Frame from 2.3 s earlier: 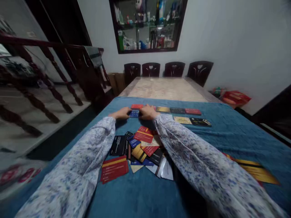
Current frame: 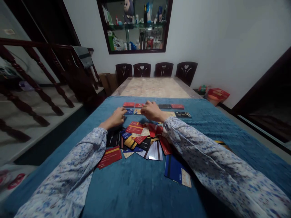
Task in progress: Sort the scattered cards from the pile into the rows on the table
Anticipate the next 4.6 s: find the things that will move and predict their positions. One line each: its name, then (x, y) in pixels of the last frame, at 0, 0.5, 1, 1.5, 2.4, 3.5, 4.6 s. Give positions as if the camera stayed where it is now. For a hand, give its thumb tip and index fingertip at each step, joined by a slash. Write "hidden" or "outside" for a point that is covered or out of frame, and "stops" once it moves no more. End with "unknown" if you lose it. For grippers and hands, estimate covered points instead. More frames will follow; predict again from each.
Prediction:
red card: (134, 129) (134, 129) (134, 129) (136, 131) (137, 126) (138, 124) (136, 125)
left hand: (124, 117)/(129, 113) (127, 127)/(132, 124) (129, 133)/(133, 129) (130, 133)/(133, 133) (129, 126)/(133, 125) (128, 123)/(133, 120) (129, 128)/(132, 122)
right hand: (142, 113)/(142, 115) (144, 124)/(142, 120) (139, 136)/(141, 130) (139, 136)/(141, 131) (145, 127)/(143, 126) (140, 120)/(138, 120) (141, 127)/(138, 120)

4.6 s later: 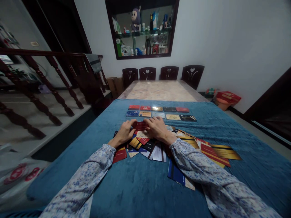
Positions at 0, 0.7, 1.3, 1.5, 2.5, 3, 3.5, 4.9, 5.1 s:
red card: (141, 126) (141, 125) (144, 124) (147, 123) (176, 114) (184, 108) stops
left hand: (134, 129)/(137, 123) (135, 130)/(138, 119) (137, 128)/(140, 120) (140, 128)/(143, 120) (169, 119)/(170, 116) (176, 113)/(177, 110) (178, 110)/(178, 107) (178, 111)/(177, 110) (178, 111)/(177, 110)
right hand: (146, 129)/(143, 121) (149, 127)/(145, 119) (150, 126)/(148, 120) (154, 128)/(152, 120) (182, 119)/(181, 117) (188, 113)/(187, 112) (188, 110)/(186, 108) unknown

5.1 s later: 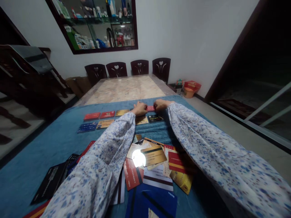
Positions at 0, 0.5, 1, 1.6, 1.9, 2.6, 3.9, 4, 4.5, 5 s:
gold card with black stripe: (154, 155) (154, 155) (154, 155) (154, 155) (154, 155) (154, 155) (152, 160) (152, 160) (153, 153) (152, 149)
left hand: (147, 112)/(147, 111) (146, 113)/(147, 111) (145, 113)/(147, 110) (140, 118)/(143, 114) (139, 123)/(141, 121) (140, 147)/(144, 144) (146, 164)/(146, 160) (146, 164)/(146, 161) (140, 150)/(146, 148) (137, 149)/(144, 149)
right hand: (157, 112)/(155, 110) (157, 113)/(155, 109) (155, 111)/(154, 107) (151, 110)/(149, 109) (151, 115)/(150, 116) (156, 137)/(154, 137) (159, 160)/(156, 153) (159, 161)/(156, 153) (161, 147)/(156, 147) (159, 146)/(160, 148)

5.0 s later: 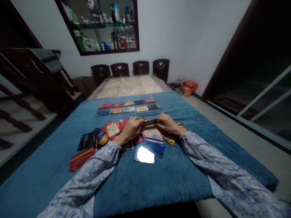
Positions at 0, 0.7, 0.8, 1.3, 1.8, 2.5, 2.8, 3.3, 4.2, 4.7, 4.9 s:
gold card with black stripe: (151, 122) (152, 121) (151, 121) (147, 123) (146, 123) (145, 121) (145, 120) (144, 121) (133, 110) (130, 105) (129, 105)
left hand: (140, 124)/(145, 125) (140, 122)/(144, 121) (141, 121)/(145, 120) (142, 124)/(146, 123) (138, 126)/(141, 124) (137, 124)/(141, 120) (138, 125)/(141, 117) (138, 127)/(141, 117) (126, 115)/(129, 112) (123, 109)/(126, 107) (123, 108)/(126, 106)
right hand: (156, 123)/(157, 125) (154, 117)/(150, 116) (153, 118)/(148, 117) (147, 122)/(145, 121) (155, 122)/(150, 120) (152, 125)/(147, 118) (151, 124)/(148, 117) (150, 125)/(148, 117) (139, 114)/(138, 110) (135, 108)/(134, 107) (134, 107)/(133, 105)

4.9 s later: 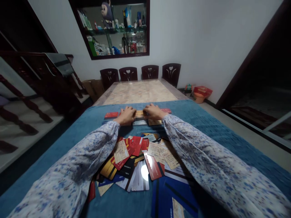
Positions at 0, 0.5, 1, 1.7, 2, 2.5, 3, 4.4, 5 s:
left hand: (133, 118)/(136, 115) (133, 117)/(135, 114) (133, 117)/(135, 116) (133, 117)/(134, 117) (133, 117)/(134, 117) (132, 116)/(135, 114) (132, 116)/(135, 114) (197, 162)/(207, 161) (190, 152)/(186, 151)
right hand: (146, 118)/(145, 115) (144, 116)/(144, 114) (144, 115)/(143, 114) (145, 116)/(143, 115) (144, 115)/(143, 114) (144, 115)/(144, 111) (150, 113)/(148, 112) (191, 135)/(189, 137) (194, 146)/(191, 143)

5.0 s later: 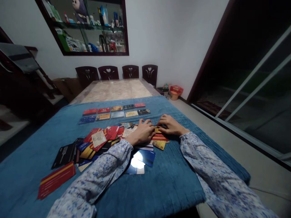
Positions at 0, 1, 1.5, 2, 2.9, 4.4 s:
gold card with black stripe: (158, 129) (158, 127) (156, 123) (155, 120) (152, 123) (150, 122)
left hand: (155, 133)/(153, 133) (150, 128)/(151, 130) (147, 124)/(147, 128) (146, 124)/(148, 126) (145, 125)/(151, 120) (143, 125)/(146, 121)
right hand: (158, 129)/(157, 128) (162, 129)/(157, 129) (160, 125)/(155, 124) (159, 121)/(157, 121) (155, 121)/(153, 120) (155, 126)/(153, 118)

